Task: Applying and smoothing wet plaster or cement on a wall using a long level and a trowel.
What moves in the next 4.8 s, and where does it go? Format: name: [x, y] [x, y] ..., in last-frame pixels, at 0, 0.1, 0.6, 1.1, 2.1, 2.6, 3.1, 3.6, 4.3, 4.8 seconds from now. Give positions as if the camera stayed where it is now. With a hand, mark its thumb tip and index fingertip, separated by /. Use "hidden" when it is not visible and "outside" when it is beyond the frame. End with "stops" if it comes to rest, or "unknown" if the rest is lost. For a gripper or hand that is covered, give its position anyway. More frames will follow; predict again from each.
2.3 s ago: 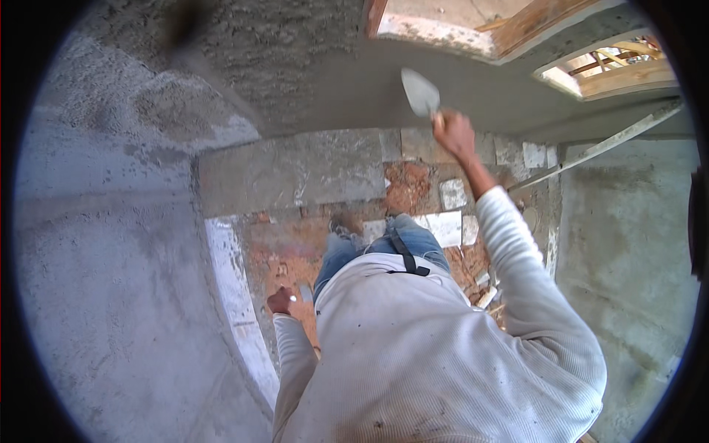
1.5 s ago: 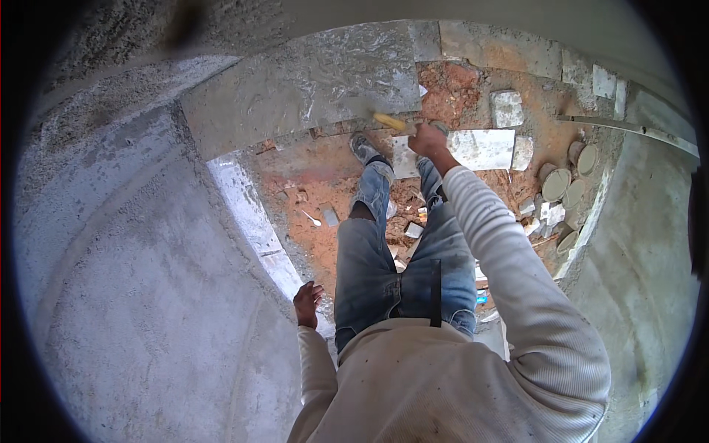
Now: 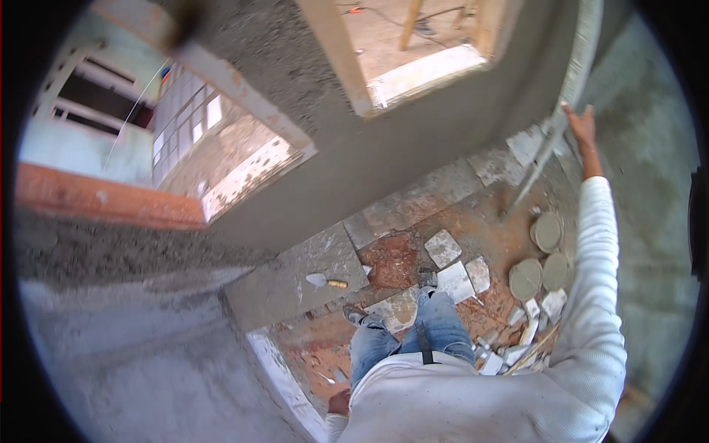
long aluminium straightedge level: [563, 114] [570, 102] [568, 99] [598, 145] [354, 197] [408, 105] [379, 114] [390, 132] [358, 142] [306, 146]
left hand: [350, 397]/[351, 391] [346, 396]/[350, 393] [341, 366]/[347, 367] [373, 300]/[377, 297] [269, 261]/[284, 248] [259, 244]/[273, 236] [261, 220]/[275, 216] [278, 214]/[291, 212] [276, 209]/[288, 206] [258, 222]/[269, 214]
right hand: [561, 104]/[586, 107] [568, 88]/[587, 91] [556, 102]/[568, 103] [591, 132]/[598, 122] [553, 41]/[536, 37] [446, 51]/[442, 62] [441, 44]/[437, 59] [450, 76]/[444, 87] [452, 59]/[449, 66] [392, 27]/[394, 30]

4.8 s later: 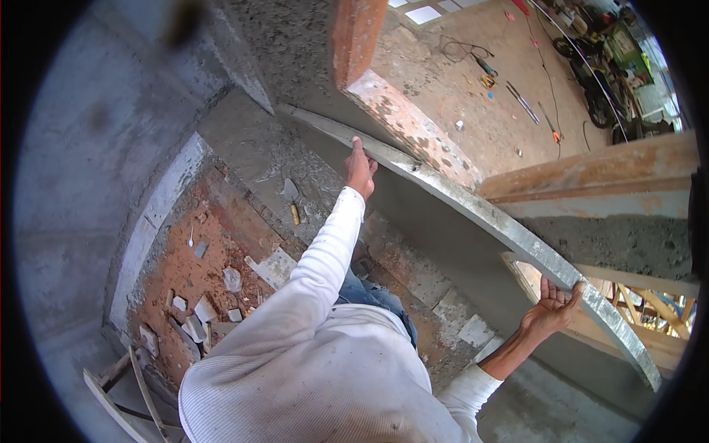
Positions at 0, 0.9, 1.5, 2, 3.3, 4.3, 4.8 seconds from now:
long aluminium straightedge level: [471, 206] [414, 198] [395, 188] [392, 184] [391, 183] [419, 202] [392, 180]
left hand: [355, 139]/[366, 147] [344, 150]/[351, 158] [335, 149]/[342, 158] [333, 145]/[341, 154] [324, 136]/[330, 142] [305, 117]/[311, 122] [312, 124]/[320, 130]
right hand: [581, 291]/[575, 276] [509, 254]/[505, 255] [487, 238]/[480, 240] [484, 235]/[481, 242] [474, 232]/[466, 232] [482, 240]/[471, 233] [491, 244]/[488, 242]

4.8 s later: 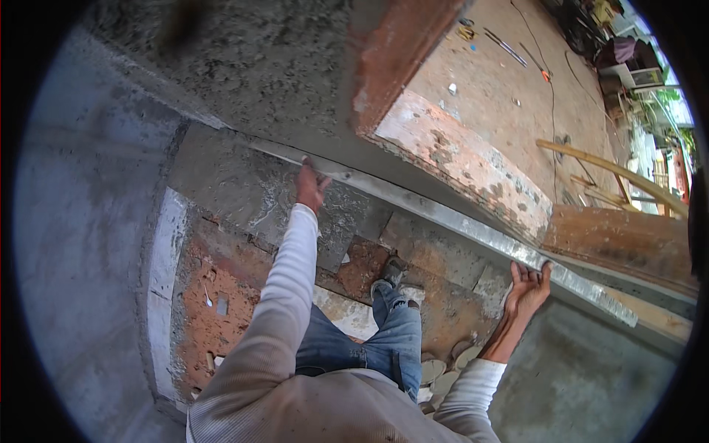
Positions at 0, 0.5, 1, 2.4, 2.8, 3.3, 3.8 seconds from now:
long aluminium straightedge level: [434, 212] [434, 210] [444, 203] [425, 203] [437, 212] [442, 198] [448, 185]
left hand: [307, 154]/[316, 155] [322, 157]/[333, 165] [327, 151]/[339, 160] [328, 160]/[338, 168] [342, 168]/[354, 176] [311, 143]/[325, 162] [297, 120]/[313, 141]
right hand: [554, 266]/[546, 256] [574, 272]/[565, 262] [588, 273]/[577, 263] [553, 259]/[542, 256] [566, 267]/[555, 264] [582, 275]/[569, 268] [592, 276]/[578, 264]

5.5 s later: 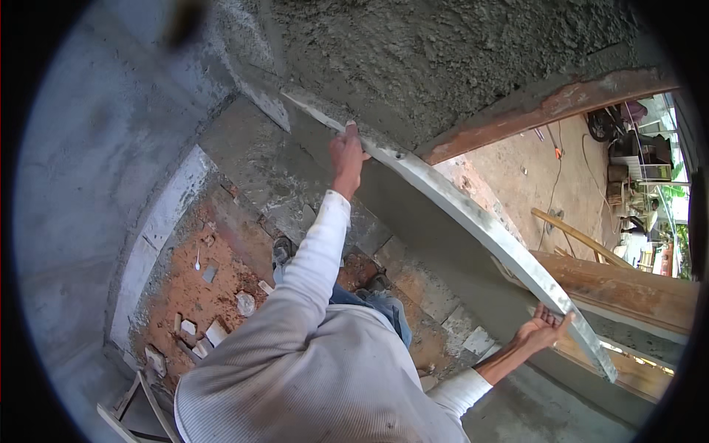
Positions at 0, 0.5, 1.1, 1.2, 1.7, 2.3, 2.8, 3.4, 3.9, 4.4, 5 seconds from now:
long aluminium straightedge level: [465, 210] [450, 208] [441, 212] [441, 211] [419, 211] [448, 215] [490, 216] [491, 244] [487, 226] [488, 198] [484, 181]
left hand: [353, 120]/[362, 135] [345, 124]/[351, 136] [347, 137]/[352, 146] [347, 138]/[353, 147] [335, 143]/[339, 150] [358, 141]/[364, 151] [360, 97]/[369, 115] [340, 90]/[339, 100] [373, 119]/[367, 118] [315, 79]/[333, 62] [308, 56]/[315, 47]
right hand: [580, 315]/[572, 302] [557, 300]/[550, 290] [547, 294]/[540, 286] [551, 296]/[544, 288] [512, 279]/[506, 273] [546, 299]/[539, 290] [576, 327]/[572, 312] [552, 315]/[572, 326] [545, 314]/[564, 314] [549, 296]/[572, 296] [543, 293]/[567, 294]

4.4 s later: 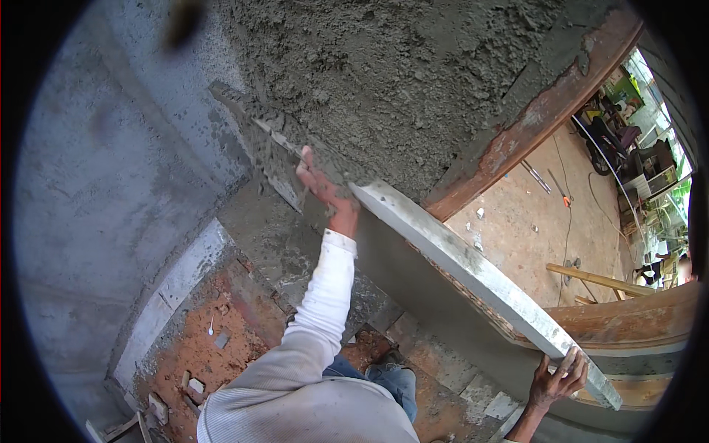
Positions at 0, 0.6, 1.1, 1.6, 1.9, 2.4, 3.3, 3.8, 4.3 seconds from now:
long aluminium straightedge level: [468, 266] [463, 250] [465, 242] [473, 253] [469, 263] [496, 254] [519, 241] [535, 250] [532, 241]
left hand: [304, 165]/[321, 147] [299, 143]/[307, 133] [291, 123]/[300, 107] [337, 129]/[318, 107] [345, 149]/[327, 135] [338, 113]/[321, 114] [360, 33]/[321, 37] [363, 34]/[333, 53] [347, 19]/[316, 30]
right hand: [553, 352]/[577, 348] [545, 351]/[571, 346] [540, 350]/[567, 344] [542, 354]/[566, 349] [537, 361]/[558, 357] [551, 354]/[575, 349] [559, 357]/[585, 353] [562, 363]/[588, 359] [567, 360]/[595, 356]

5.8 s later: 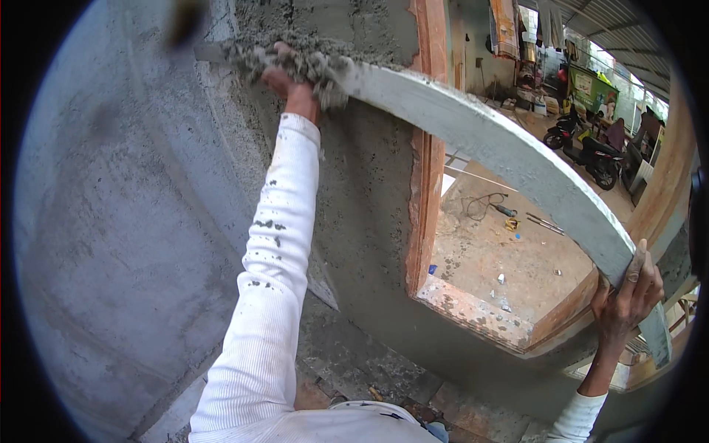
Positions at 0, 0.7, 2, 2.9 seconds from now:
long aluminium straightedge level: [493, 144] [513, 134] [629, 26] outside
left hand: [289, 47]/[278, 62] [307, 34]/[303, 65] outside outside
right hand: [613, 274]/[644, 247] [639, 282]/[668, 257] unknown

